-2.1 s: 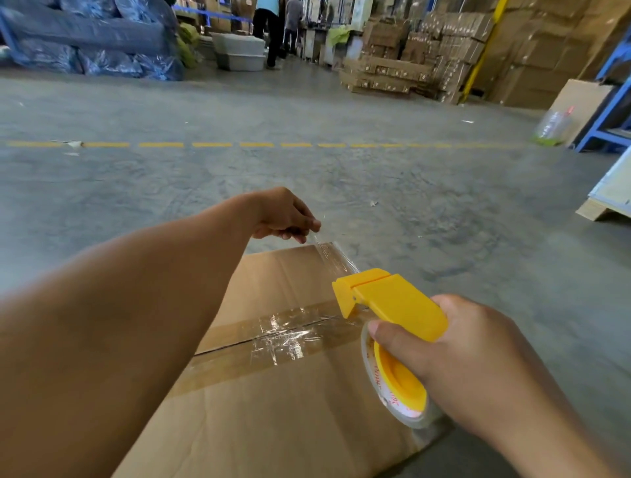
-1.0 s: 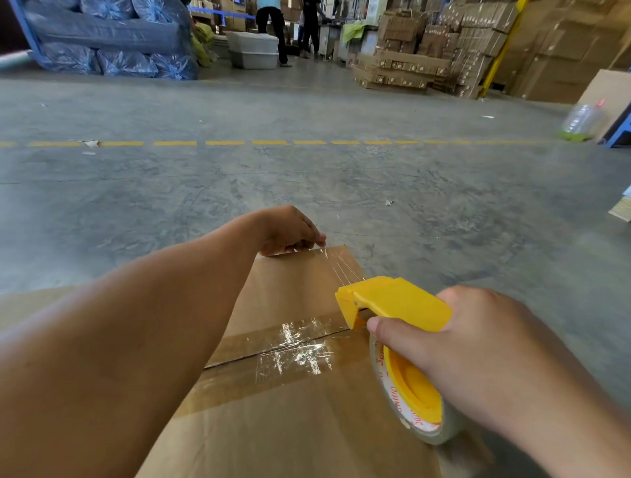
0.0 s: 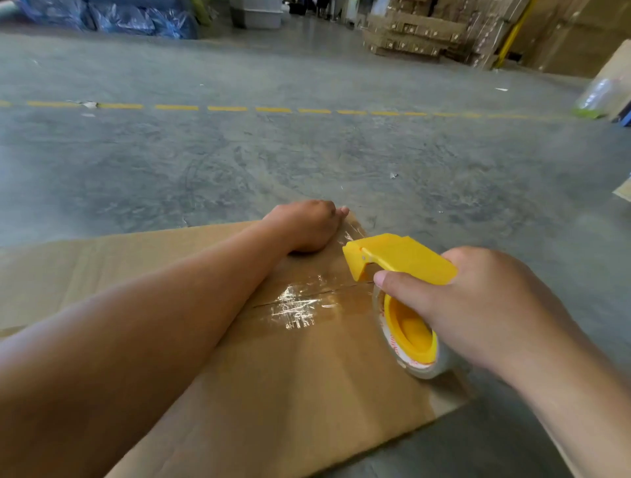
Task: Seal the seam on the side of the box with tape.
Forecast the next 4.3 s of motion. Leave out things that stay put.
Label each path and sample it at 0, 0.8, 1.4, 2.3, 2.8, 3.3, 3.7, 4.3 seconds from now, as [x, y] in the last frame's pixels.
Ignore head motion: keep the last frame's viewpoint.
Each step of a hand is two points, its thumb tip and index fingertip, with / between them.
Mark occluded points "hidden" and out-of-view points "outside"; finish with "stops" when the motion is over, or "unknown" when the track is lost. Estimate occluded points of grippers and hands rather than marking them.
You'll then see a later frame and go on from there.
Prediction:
yellow tape dispenser with clear tape roll: [406, 294] [513, 466] [515, 460] [509, 445] [455, 368] [495, 442] outside outside
left hand: [344, 207]/[326, 219] [346, 210]/[326, 215] [394, 278]/[365, 231] [408, 468]/[393, 317] [386, 378]/[371, 264] [395, 395]/[393, 286] [394, 394]/[403, 296] [393, 395]/[420, 316]
right hand: [376, 273]/[433, 303] [474, 477]/[514, 467] [487, 449]/[544, 471] [490, 424]/[527, 431] [436, 357]/[471, 366] [475, 430]/[512, 432] outside outside

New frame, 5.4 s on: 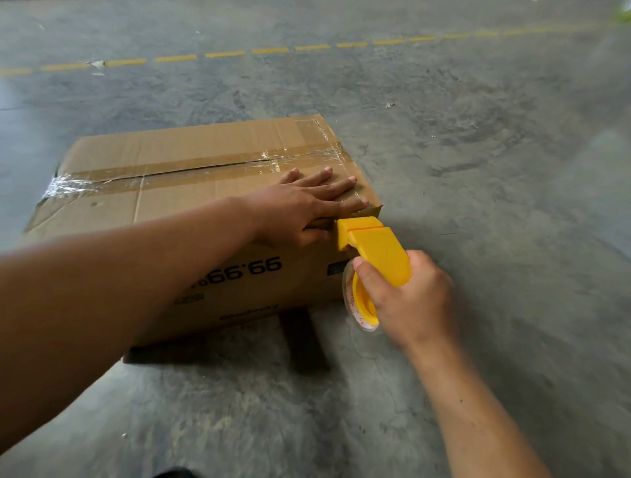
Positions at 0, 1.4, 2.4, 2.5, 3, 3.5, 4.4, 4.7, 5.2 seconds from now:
brown cardboard box: [207, 217] [207, 217] [243, 218] [268, 211] [330, 209] [335, 212] stops
yellow tape dispenser with clear tape roll: [375, 264] [399, 266] [233, 140] [244, 129] [284, 131] [228, 135] [190, 134] [169, 133] [169, 137]
left hand: [325, 232]/[365, 195] [325, 237]/[355, 221] [122, 174]/[93, 159] [153, 168]/[120, 155] [233, 170]/[199, 152] [203, 106]/[204, 132] [200, 116]/[201, 124] [195, 119]/[195, 124] [201, 124]/[201, 132]
right hand: [360, 257]/[387, 274] [382, 262]/[417, 275] [211, 134]/[247, 137] [222, 126]/[254, 129] [268, 127]/[297, 129] [205, 136]/[241, 128] [164, 127]/[211, 143] [134, 119]/[195, 142] [137, 123]/[193, 145]

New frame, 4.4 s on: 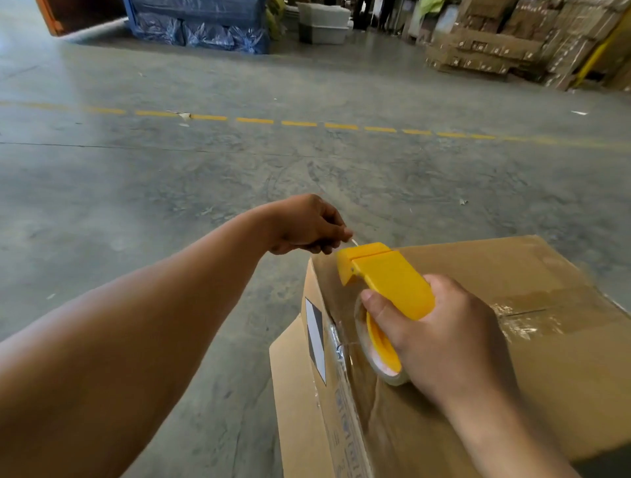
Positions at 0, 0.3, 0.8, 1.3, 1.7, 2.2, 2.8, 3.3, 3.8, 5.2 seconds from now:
yellow tape dispenser with clear tape roll: [387, 299] [370, 299] [372, 305] [368, 306] [367, 311] [363, 332] [383, 385] [383, 382] [391, 413] [410, 454]
left hand: [347, 236]/[343, 242] [336, 235]/[332, 237] [336, 236]/[330, 243] [331, 248]/[326, 253] [330, 251]/[325, 255] [338, 272]/[341, 272] [340, 318]/[343, 316] [342, 307]/[338, 322] [346, 311]/[341, 316] [366, 374]/[380, 353]
right hand: [367, 291]/[402, 307] [347, 287]/[385, 303] [345, 289]/[387, 310] [341, 292]/[386, 314] [340, 296]/[383, 315] [338, 323]/[382, 330] [364, 382]/[397, 388] [362, 377]/[394, 382] [375, 412]/[410, 415] [396, 443]/[433, 449]

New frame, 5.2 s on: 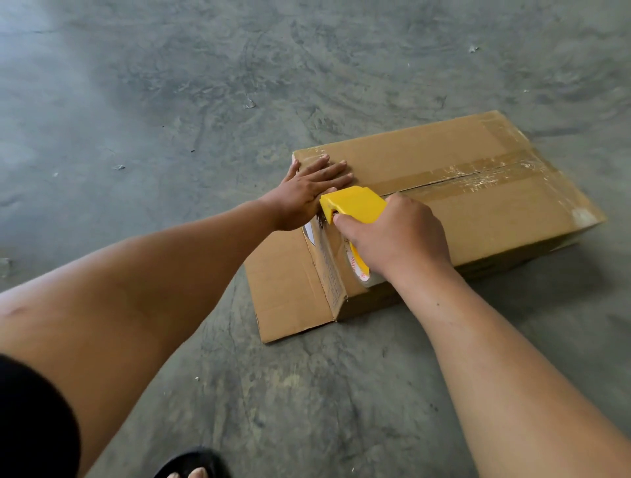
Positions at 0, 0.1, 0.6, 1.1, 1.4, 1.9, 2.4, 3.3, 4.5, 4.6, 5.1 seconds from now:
yellow tape dispenser with clear tape roll: [355, 219] [357, 207] [378, 253] [383, 259] [386, 271] [407, 344] [406, 340] [404, 336] [427, 334] [448, 330] [616, 309]
left hand: [333, 187]/[349, 174] [334, 177]/[350, 165] [337, 180]/[354, 164] [361, 197]/[368, 172] [359, 198]/[366, 174] [370, 225]/[368, 177] [374, 225]/[368, 173] [391, 266]/[406, 225] [406, 275]/[412, 215] [423, 274]/[430, 217] [488, 249]/[509, 211]
right hand: [340, 207]/[377, 216] [341, 196]/[378, 204] [361, 247]/[400, 254] [366, 248]/[405, 254] [366, 261]/[406, 268] [386, 341]/[416, 338] [385, 339]/[415, 336] [381, 332]/[408, 333] [406, 331]/[431, 335] [427, 322]/[449, 331] [587, 305]/[589, 306]

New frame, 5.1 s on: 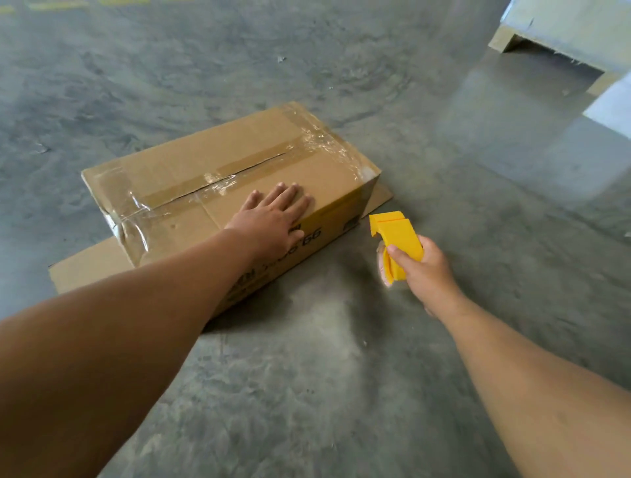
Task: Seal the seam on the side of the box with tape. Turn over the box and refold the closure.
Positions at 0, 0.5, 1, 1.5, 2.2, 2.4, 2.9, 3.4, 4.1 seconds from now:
brown cardboard box: [232, 207] [232, 207] [232, 207] [264, 201] [200, 168] [191, 183] [156, 204] [159, 201] [182, 184]
yellow tape dispenser with clear tape roll: [396, 242] [420, 230] [405, 240] stops
left hand: [305, 226]/[311, 188] [358, 195]/[358, 153] [364, 193]/[356, 158] [180, 184]/[122, 159] [94, 198]/outside [76, 228]/outside outside outside [48, 138]/[17, 103]
right hand: [388, 246]/[394, 246] [411, 247]/[415, 226] [390, 159]/[393, 152] [307, 139]/[325, 119] [297, 160]/[336, 124] [303, 194]/[339, 157] [329, 138]/[337, 121] [294, 149]/[313, 128] [255, 108]/[281, 86]

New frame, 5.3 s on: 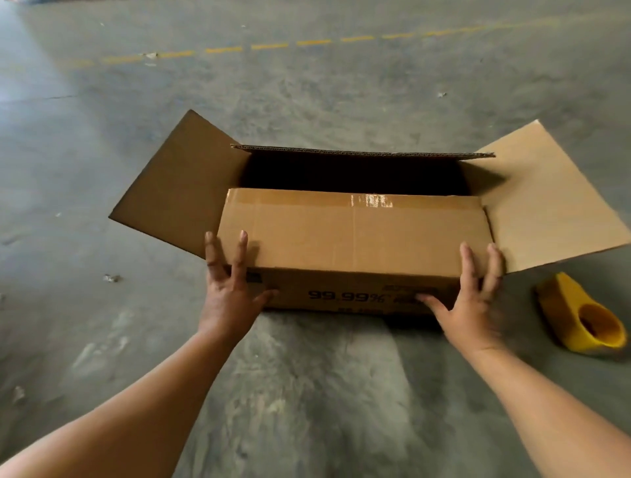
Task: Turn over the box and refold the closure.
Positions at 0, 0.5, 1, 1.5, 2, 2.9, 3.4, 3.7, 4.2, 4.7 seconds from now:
brown cardboard box: [360, 232] [368, 231] [368, 229] [354, 235] [366, 233] [350, 217] [342, 195] [341, 192] [353, 203] [373, 217]
left hand: [273, 291]/[237, 232] [262, 255]/[221, 219] [164, 188]/[130, 157] [187, 149]/[208, 176] [233, 174]/[196, 139] [257, 184]/[204, 126] [259, 183]/[204, 121] [270, 191]/[227, 124] [283, 183]/[270, 136] [356, 153]/[315, 124]
right hand: [419, 295]/[464, 246] [395, 274]/[423, 236] [281, 224]/[299, 172] [278, 221]/[268, 176] [257, 226]/[255, 206] [290, 137]/[291, 103] [299, 82]/[295, 78] [297, 90]/[299, 73] [326, 105]/[326, 75] [532, 167]/[565, 130]

